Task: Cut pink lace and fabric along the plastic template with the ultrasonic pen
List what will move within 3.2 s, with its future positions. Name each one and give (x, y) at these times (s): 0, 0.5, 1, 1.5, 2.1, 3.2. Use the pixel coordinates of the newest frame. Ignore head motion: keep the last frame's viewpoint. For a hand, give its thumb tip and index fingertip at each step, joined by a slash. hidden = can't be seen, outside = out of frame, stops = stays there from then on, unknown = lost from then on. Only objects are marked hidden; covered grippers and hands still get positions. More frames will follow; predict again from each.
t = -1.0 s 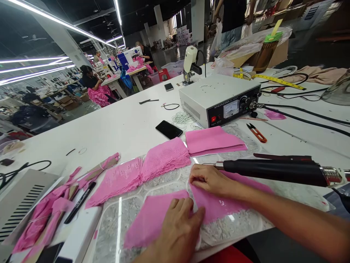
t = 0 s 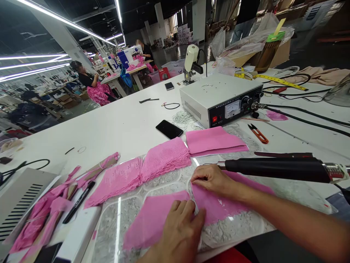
pink lace and fabric piece: (225, 199) (225, 202) (223, 203) (222, 204) (222, 202) (234, 190)
left hand: (197, 219)/(205, 216) (191, 203)/(195, 198) (191, 192)/(193, 200) (192, 192)/(193, 203) (192, 193)/(193, 201) (155, 203)/(159, 197)
right hand: (192, 180)/(191, 186) (196, 179)/(195, 183) (196, 179)/(191, 180) (197, 179)/(188, 178) (196, 180)/(193, 184) (190, 191)/(189, 195)

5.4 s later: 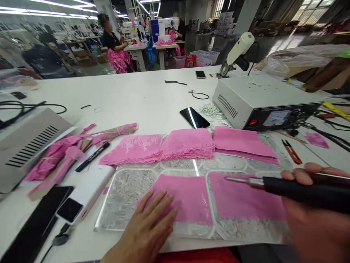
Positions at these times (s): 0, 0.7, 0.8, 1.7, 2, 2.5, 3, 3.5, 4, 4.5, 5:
black ultrasonic pen: hidden (310, 223) (309, 223) (313, 217) (305, 211) (298, 205) (287, 192) (268, 183) (261, 180) (239, 175) (234, 174)
left hand: (167, 223)/(179, 210) (195, 242)/(204, 222) (195, 242)/(204, 222) (193, 242)/(203, 222) (195, 242)/(202, 221) (198, 241)/(201, 220) (168, 215)/(178, 204) (156, 208)/(164, 196) (157, 211)/(164, 197) (151, 220)/(159, 206) (151, 223)/(157, 208)

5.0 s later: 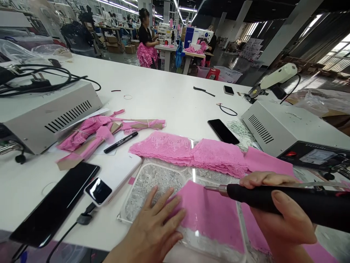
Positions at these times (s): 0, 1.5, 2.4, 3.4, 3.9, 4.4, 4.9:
black ultrasonic pen: (284, 202) (241, 195) (212, 206) (333, 187) outside outside outside
left hand: (177, 227)/(185, 213) (166, 245)/(175, 223) (161, 254)/(170, 229) (163, 243)/(176, 230) (263, 240)/(266, 234) (264, 235)/(263, 221) (268, 235)/(263, 218)
right hand: (272, 192)/(269, 186) (237, 188)/(231, 179) (214, 202)/(208, 192) outside/(333, 164) outside outside outside

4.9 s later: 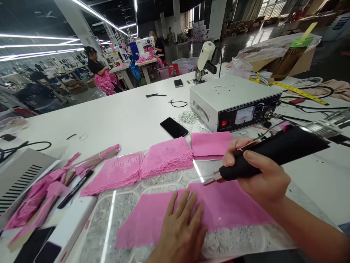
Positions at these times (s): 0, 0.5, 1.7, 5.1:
black ultrasonic pen: (268, 153) (234, 158) (337, 158) outside
left hand: (206, 223)/(205, 205) (205, 223)/(203, 202) (195, 214)/(200, 200) unknown
right hand: (244, 152)/(244, 149) (215, 159)/(212, 154) (301, 155)/(297, 149) outside

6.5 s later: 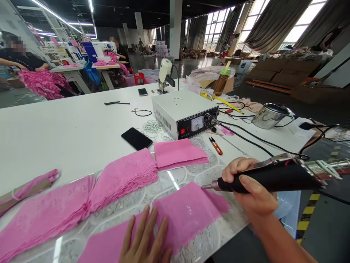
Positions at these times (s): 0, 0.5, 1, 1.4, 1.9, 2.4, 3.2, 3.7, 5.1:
black ultrasonic pen: (265, 177) (254, 176) (239, 173) (236, 174) (224, 181) (221, 180) (204, 192) (206, 195) (286, 171)
pink lace and fabric piece: (190, 210) (190, 210) (190, 210) (190, 210) (190, 210) (190, 210) (190, 210) (190, 210) (199, 203)
left hand: (160, 236)/(166, 219) (166, 241)/(167, 220) (172, 245)/(168, 221) (171, 245)/(168, 223) (171, 247)/(167, 222) (169, 254)/(168, 233) outside/(171, 254) outside (191, 234)/(198, 235)
right hand: (241, 175)/(240, 171) (229, 174)/(228, 169) (214, 175)/(212, 169) (210, 176)/(211, 172) (195, 184)/(194, 179) (194, 185)/(194, 180) (173, 202)/(173, 194) (176, 205)/(176, 196) (269, 166)/(274, 164)

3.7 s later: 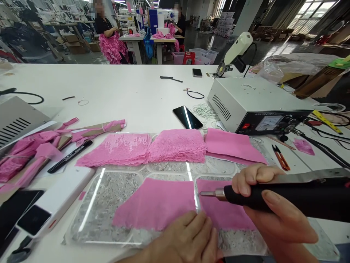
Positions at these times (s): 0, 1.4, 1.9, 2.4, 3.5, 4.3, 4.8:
black ultrasonic pen: (283, 197) outside outside outside outside outside hidden
pink lace and fabric piece: (229, 210) (241, 198) (240, 210) (179, 200) (164, 209) (166, 213) (167, 214)
left hand: (225, 247)/(215, 231) (233, 220)/(239, 224) (278, 215)/(283, 221) (146, 194)/(153, 192) (115, 222)/(128, 222) (110, 235)/(124, 226) (113, 237)/(118, 234)
right hand: (264, 189)/(260, 181) outside unknown

